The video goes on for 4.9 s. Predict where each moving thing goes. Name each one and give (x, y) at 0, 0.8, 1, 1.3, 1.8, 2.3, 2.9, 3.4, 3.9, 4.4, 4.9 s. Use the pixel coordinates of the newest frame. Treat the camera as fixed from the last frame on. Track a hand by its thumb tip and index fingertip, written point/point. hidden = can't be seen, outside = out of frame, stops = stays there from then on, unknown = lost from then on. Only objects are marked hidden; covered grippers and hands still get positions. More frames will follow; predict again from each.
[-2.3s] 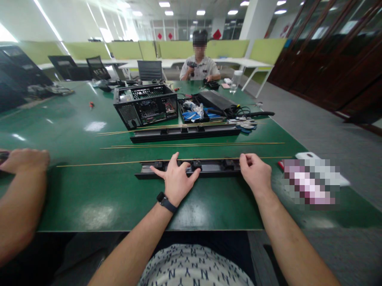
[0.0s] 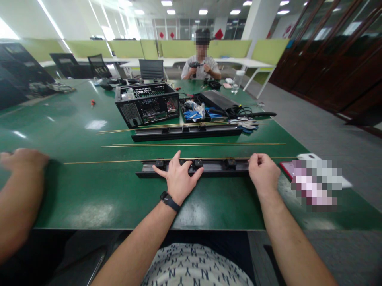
long thin brass rod: (181, 160) (178, 159) (176, 159) (171, 160) (168, 160) (165, 159) (164, 160) (163, 159) (160, 160) (157, 160) (157, 160)
right hand: (254, 155)/(251, 159) (249, 155)/(248, 157) (246, 155)/(244, 159) (247, 155)/(245, 158) (244, 155)/(242, 157) (244, 156)/(242, 157) (245, 155)/(244, 156) (244, 157)/(243, 158) (241, 159)/(243, 160) (241, 157)/(240, 158) (241, 156)/(240, 158)

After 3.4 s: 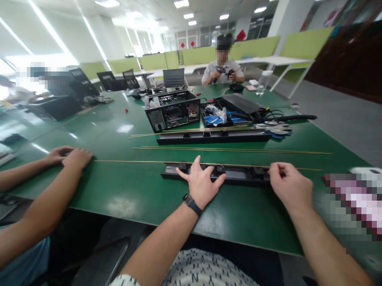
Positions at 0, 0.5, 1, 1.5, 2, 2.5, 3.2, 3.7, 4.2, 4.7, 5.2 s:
long thin brass rod: (183, 163) (180, 163) (178, 163) (178, 163) (176, 163) (174, 163) (172, 163) (170, 163) stops

